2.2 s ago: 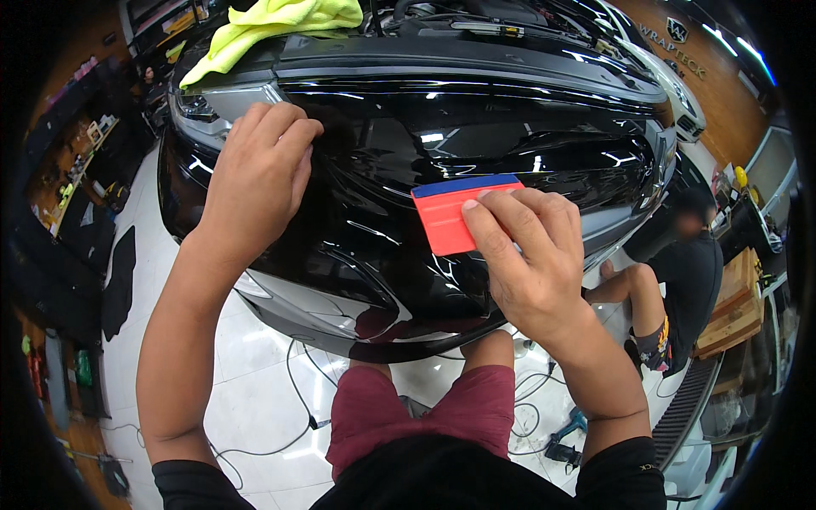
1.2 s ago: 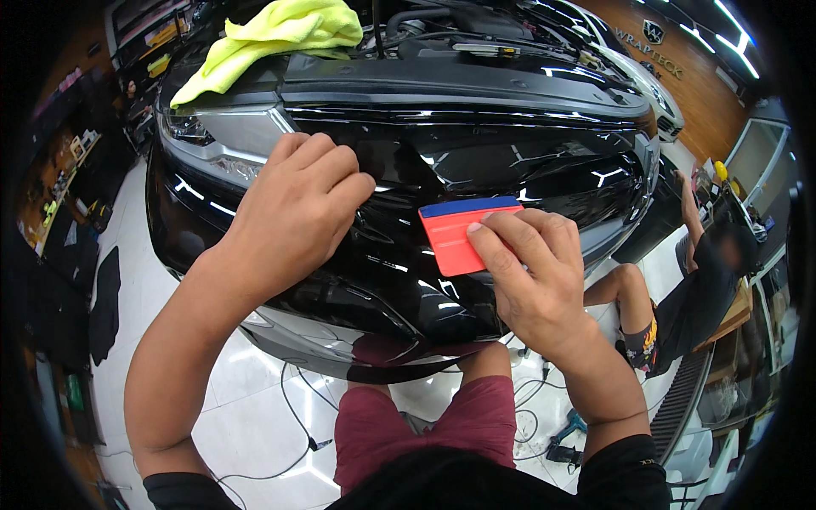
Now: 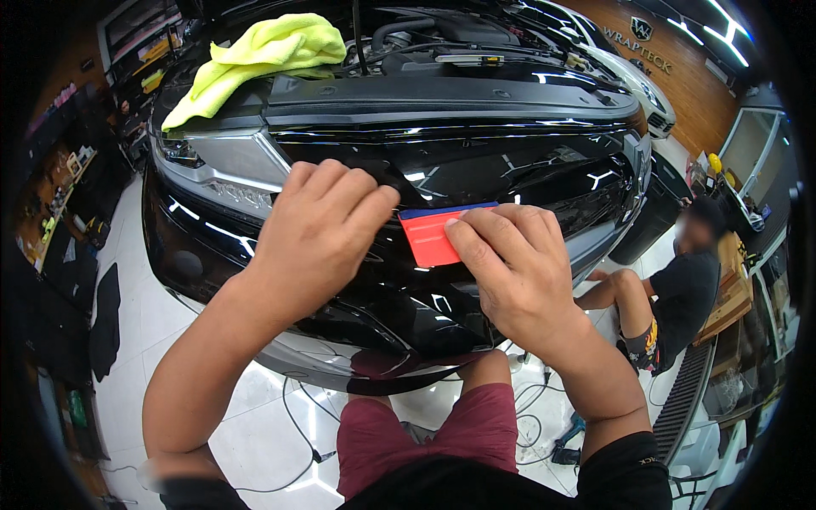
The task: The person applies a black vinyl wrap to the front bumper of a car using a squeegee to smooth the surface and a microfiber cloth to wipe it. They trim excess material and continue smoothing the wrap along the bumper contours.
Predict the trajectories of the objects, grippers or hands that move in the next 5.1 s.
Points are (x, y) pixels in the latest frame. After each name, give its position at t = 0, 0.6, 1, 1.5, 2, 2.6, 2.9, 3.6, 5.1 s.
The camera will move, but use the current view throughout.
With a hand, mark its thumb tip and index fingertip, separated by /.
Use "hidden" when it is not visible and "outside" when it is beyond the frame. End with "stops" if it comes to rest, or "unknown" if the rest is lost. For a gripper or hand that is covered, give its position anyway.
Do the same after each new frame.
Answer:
red squeegee with blue edge: (446, 233) (392, 245) (351, 234) (469, 243) (536, 194) (553, 195) (507, 199) (520, 301) (593, 369)
yellow microfiber cloth: (255, 57) (255, 57) (255, 57) (255, 57) (255, 57) (255, 57) (255, 57) (297, 49) (395, 327)
black vinyl wrap sheet: (453, 191) (459, 195) (460, 194) (466, 203) (460, 205) (449, 208) (448, 198) (467, 198) (467, 198)
left hand: (366, 217)/(383, 199) (305, 203)/(306, 192) (304, 198)/(302, 188) (297, 205)/(297, 187) (287, 194)/(269, 188) (276, 200)/(265, 185) (288, 203)/(280, 177) (275, 64)/(266, 41) (385, 317)/(383, 286)
right hand: (472, 265)/(462, 228) (410, 279)/(399, 239) (373, 271)/(363, 230) (487, 276)/(490, 240) (548, 213)/(552, 189) (578, 204)/(574, 187) (533, 209)/(528, 195) (550, 313)/(541, 295) (602, 372)/(600, 355)

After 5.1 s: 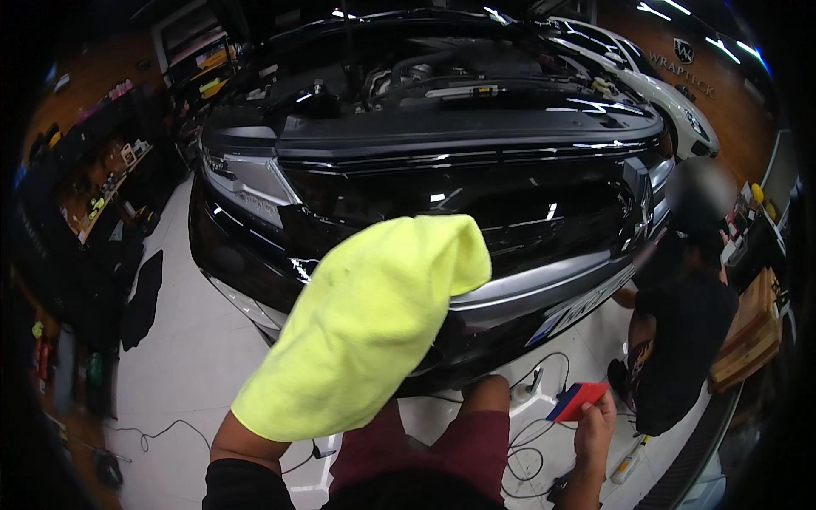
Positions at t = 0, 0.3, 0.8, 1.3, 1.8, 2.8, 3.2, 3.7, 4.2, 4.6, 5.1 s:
red squeegee with blue edge: (576, 402) (610, 359) (426, 249) (569, 326) (602, 393) (568, 222) (577, 310) (564, 293) (577, 300) (566, 294) (591, 304)
yellow microfiber cloth: (363, 321) (222, 322) (272, 394) (281, 287) (420, 268) (487, 438) (486, 444) (478, 431) (487, 440) stops
black vinyl wrap sheet: (465, 210) (465, 210) (465, 210) (465, 210) (465, 210) (465, 210) (465, 210) (468, 231) (464, 233) (450, 230) (462, 231)
left hand: (353, 310)/(359, 286) (184, 312)/(184, 306) (222, 386)/(230, 385) (364, 275)/(359, 269) (550, 230)/(543, 220) (493, 482)/(489, 481) (489, 475)/(493, 472) (513, 468)/(522, 460) (498, 282)/(512, 278) (502, 283)/(516, 275) (493, 284)/(510, 272)
right hand: (585, 406)/(585, 388) (618, 363)/(626, 339) (443, 284)/(427, 253) (570, 342)/(576, 331) (606, 397)/(609, 390) (587, 246)/(577, 220) (591, 309)/(584, 291) (557, 256)/(553, 264) (560, 262)/(547, 272) (552, 248)/(536, 268) (567, 267)/(562, 275)

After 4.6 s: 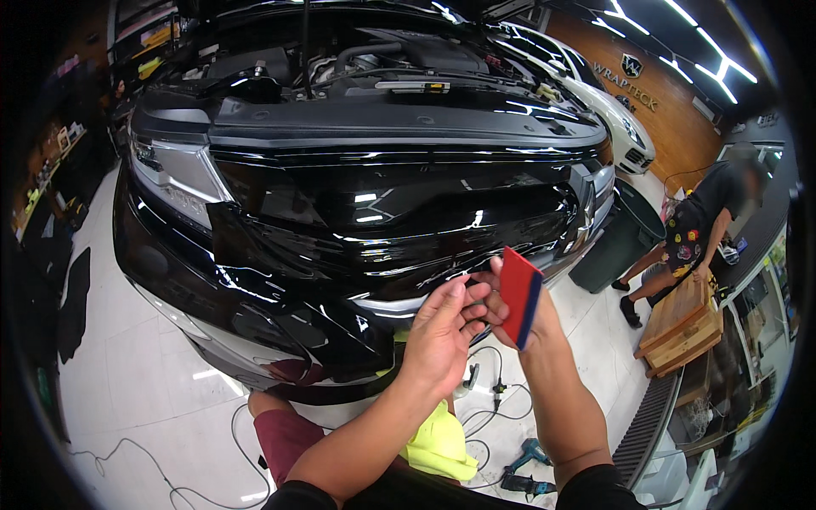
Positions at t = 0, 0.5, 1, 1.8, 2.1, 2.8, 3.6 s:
red squeegee with blue edge: (519, 297) (544, 307) (546, 315) (539, 326) (576, 323) (490, 215) (537, 217)
left hand: (454, 287)/(467, 279) (447, 289)/(464, 277) (454, 305)/(471, 277) (441, 289)/(458, 278) (448, 296)/(463, 282) (453, 299)/(465, 289) (454, 301)/(472, 291)
right hand: (504, 251)/(487, 270) (518, 269)/(515, 278) (519, 275)/(516, 274) (517, 281)/(522, 293) (583, 282)/(553, 286) (507, 244)/(498, 216) (553, 231)/(541, 217)

